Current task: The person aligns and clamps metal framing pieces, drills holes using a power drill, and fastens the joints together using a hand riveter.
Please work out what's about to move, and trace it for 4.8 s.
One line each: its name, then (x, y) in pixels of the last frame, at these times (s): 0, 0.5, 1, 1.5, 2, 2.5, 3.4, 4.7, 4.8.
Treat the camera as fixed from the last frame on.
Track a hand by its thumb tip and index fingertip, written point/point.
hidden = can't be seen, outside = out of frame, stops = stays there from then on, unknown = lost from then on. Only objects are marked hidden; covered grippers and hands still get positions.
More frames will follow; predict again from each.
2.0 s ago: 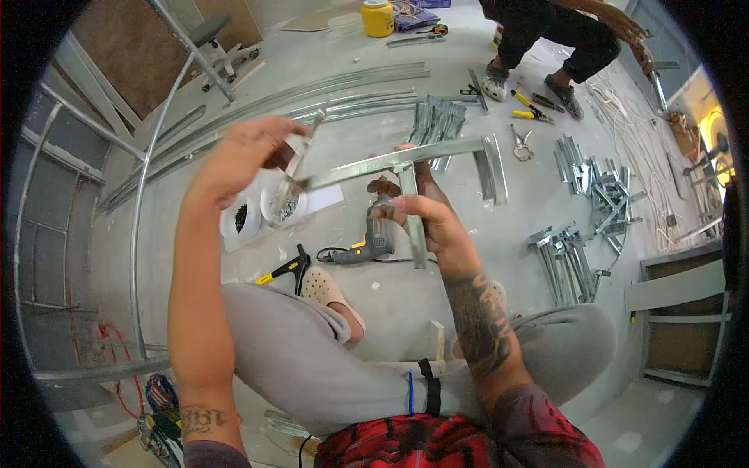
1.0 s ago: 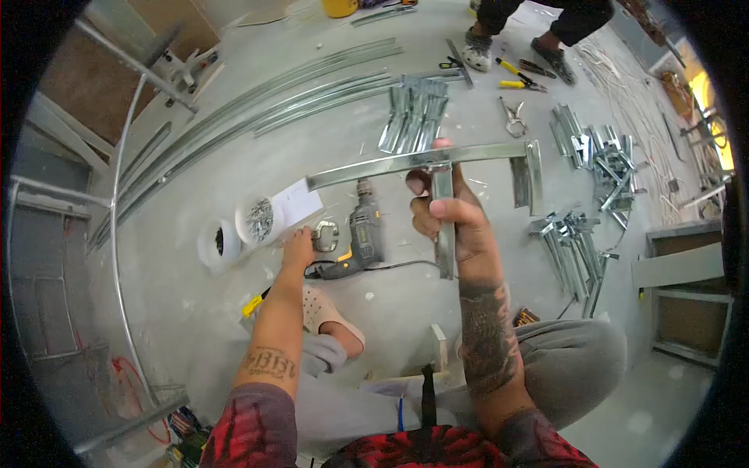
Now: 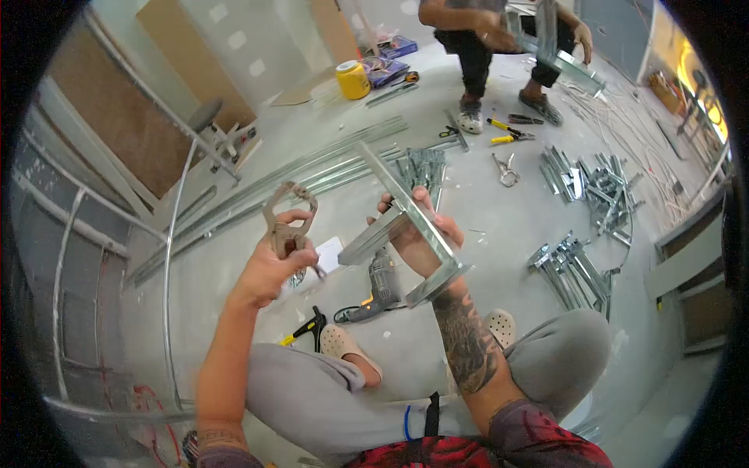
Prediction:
F-shaped metal frame piece: (406, 213) (364, 247) (353, 236) (346, 237) (370, 235) (385, 221) (375, 228) (354, 251) (353, 251)
locking C-clamp pliers: (289, 225) (324, 249) (315, 251) (313, 257) (285, 271) (281, 265) (271, 251) (321, 289) (321, 289)
left hand: (315, 260)/(312, 227) (310, 273)/(316, 252) (287, 268)/(313, 239) (285, 272)/(310, 241) (280, 263)/(285, 269) (285, 327)/(258, 327) (260, 265)/(258, 253) (307, 316)/(295, 279) (306, 317)/(296, 282)
right hand: (442, 217)/(422, 194) (368, 233)/(376, 193) (339, 255)/(341, 234) (331, 259)/(333, 233) (378, 266)/(353, 231) (385, 248)/(372, 212) (385, 260)/(366, 217) (371, 290)/(343, 239) (374, 291)/(344, 240)

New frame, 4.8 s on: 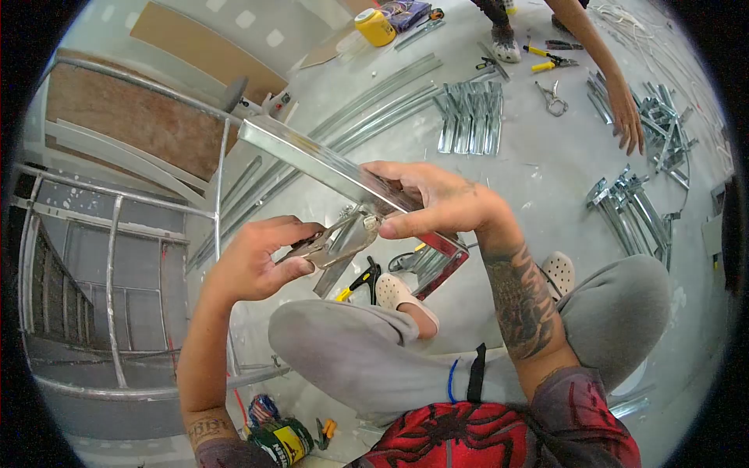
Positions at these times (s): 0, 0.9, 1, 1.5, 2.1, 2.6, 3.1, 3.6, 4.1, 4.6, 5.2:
F-shaped metal frame piece: (363, 192) (366, 189) (367, 189) (406, 133) (498, 193) (497, 192) (466, 222) (462, 226) stops
locking C-clamp pliers: (335, 239) (328, 235) (329, 234) (387, 165) (506, 212) (507, 220) (480, 221) (471, 226) stops
gray corded power drill: (428, 230) (428, 230) (428, 230) (428, 230) (428, 230) (435, 216) (396, 215) (411, 224) (423, 224) (429, 217) (434, 211)
left hand: (318, 270)/(316, 234) (317, 249)/(302, 235) (317, 248)/(299, 236) (386, 186)/(380, 193) (515, 218)/(506, 227) (438, 254)/(435, 214) (385, 233)/(393, 203) (393, 242)/(408, 212) (404, 242)/(420, 212) (429, 230)/(426, 207) (435, 221)/(429, 203)
right hand: (384, 235)/(358, 182) (375, 233)/(357, 179) (376, 230)/(358, 178) (459, 108)/(481, 80) (509, 176)/(527, 168) (512, 211)/(508, 198) (490, 221)/(481, 213) (482, 224)/(469, 222) (479, 222)/(470, 223) (481, 223)/(471, 224) (477, 224)/(477, 224)

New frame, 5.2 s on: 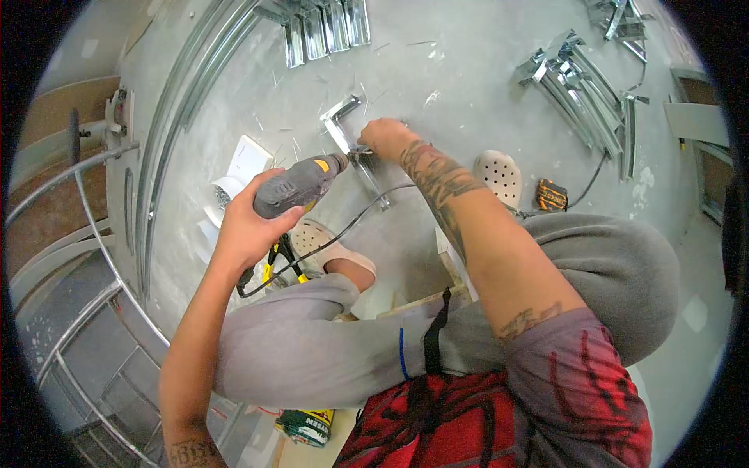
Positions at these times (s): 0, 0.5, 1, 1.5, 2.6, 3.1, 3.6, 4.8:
F-shaped metal frame piece: (352, 150) (352, 151) (352, 151) (353, 152) (387, 109) stops
locking C-clamp pliers: (363, 150) (363, 150) (365, 150) (367, 150) (426, 119) stops
gray corded power drill: (295, 187) (299, 199) (302, 188) (300, 198) (313, 163) (317, 174) stops
black hand riveter with yellow grips: (281, 255) (281, 255) (281, 255) (281, 255) (281, 255) (281, 255) (281, 255) (221, 191)
left hand: (299, 212)/(284, 178) (304, 226)/(288, 187) (302, 216)/(287, 176) (299, 229)/(298, 179) (311, 202)/(304, 164) (230, 207)/(228, 208) (236, 242)/(230, 237) (158, 295)/(158, 263)
right hand: (371, 143)/(371, 142) (374, 146)/(372, 144) (372, 143)/(368, 143) (376, 143)/(368, 146) (413, 95)/(397, 77) (319, 241)/(304, 240) (302, 250)/(292, 247) (212, 199)/(233, 190)

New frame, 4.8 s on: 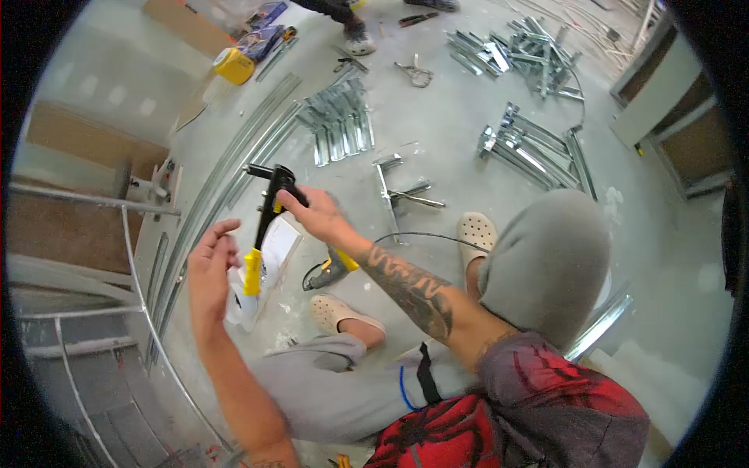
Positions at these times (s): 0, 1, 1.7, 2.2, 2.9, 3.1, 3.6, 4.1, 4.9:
black hand riveter with yellow grips: (276, 211) (278, 226) (361, 230) (368, 237) (376, 235) (375, 234) (378, 236) (374, 233) (369, 231)
left hand: (226, 237)/(232, 223) (249, 239)/(221, 195) (374, 257)/(370, 238) (372, 260)/(375, 247) (388, 248)/(391, 254) (387, 247)/(387, 253) (389, 253)/(383, 247) (378, 235)/(374, 231) (372, 223)/(378, 230)
right hand: (279, 197)/(286, 207) (276, 196)/(275, 213) (349, 200)/(361, 206) (361, 208)/(372, 213) (370, 220)/(371, 226) (383, 208)/(370, 220) (375, 214)/(375, 226) (385, 207)/(374, 221) (386, 211)/(376, 225)

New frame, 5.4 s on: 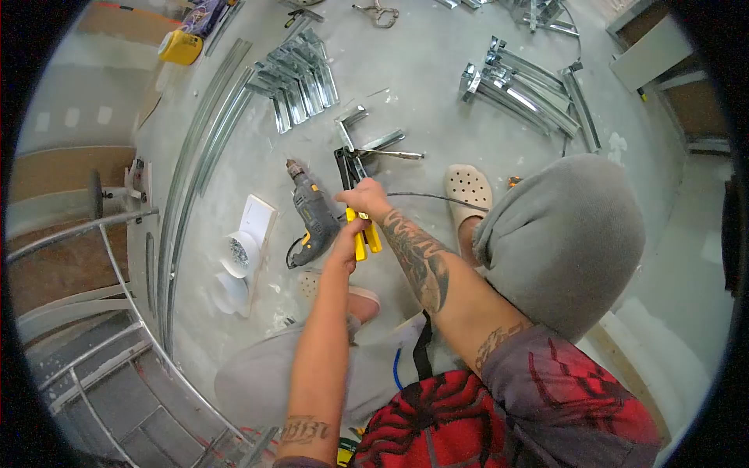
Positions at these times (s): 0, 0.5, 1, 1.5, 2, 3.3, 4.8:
F-shaped metal frame piece: (356, 149) (356, 149) (356, 149) (356, 149) (356, 149) (356, 149) (367, 121)
locking C-clamp pliers: (392, 153) (392, 153) (392, 153) (392, 153) (392, 153) (392, 153) (394, 136)
black hand riveter with yellow grips: (355, 199) (349, 197) (354, 196) (353, 196) (355, 197) (233, 279) (279, 293)
left hand: (366, 221)/(368, 222) (336, 206)/(349, 213) (366, 218)/(372, 222) (364, 217)/(364, 225) (367, 215)/(371, 217) (235, 328)/(234, 321) (400, 172)/(408, 173)
right hand: (337, 197)/(355, 201) (358, 177)/(350, 196) (332, 201)/(355, 197) (358, 169)/(348, 191) (334, 182)/(351, 190) (375, 154)/(386, 147) (387, 158)/(396, 156)

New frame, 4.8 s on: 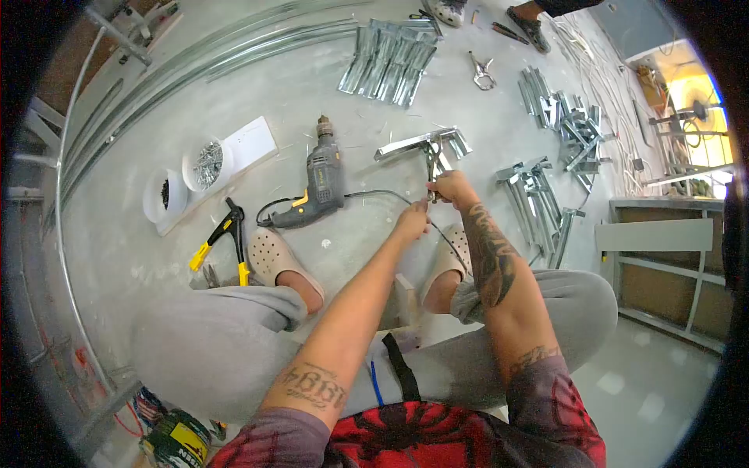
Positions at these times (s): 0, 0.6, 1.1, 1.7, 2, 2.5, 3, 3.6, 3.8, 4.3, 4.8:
F-shaped metal frame piece: (426, 143) (422, 155) (423, 161) (423, 166) (455, 112) (495, 96) (420, 120) (500, 112) (519, 126) (548, 118) (534, 134)
locking C-clamp pliers: (434, 170) (428, 180) (425, 179) (383, 215) (372, 232) (381, 251) stops
left hand: (429, 202)/(428, 205) (429, 211)/(431, 210) (424, 206)/(428, 211) (403, 229)/(411, 232) (385, 252)/(367, 254) (413, 89)/(399, 56) (404, 172)/(414, 115) (462, 115)/(507, 132) (488, 127)/(534, 146) (504, 135)/(473, 64) (476, 105)/(453, 64)
right hand: (425, 184)/(432, 187) (425, 200)/(433, 198) (432, 192)/(439, 192) (437, 180)/(438, 175) (462, 131)/(456, 131) (533, 139)/(511, 125) (525, 176)/(467, 148) (580, 113)/(580, 40) (582, 110)/(564, 66) (601, 84)/(596, 57) (605, 111)/(583, 70)

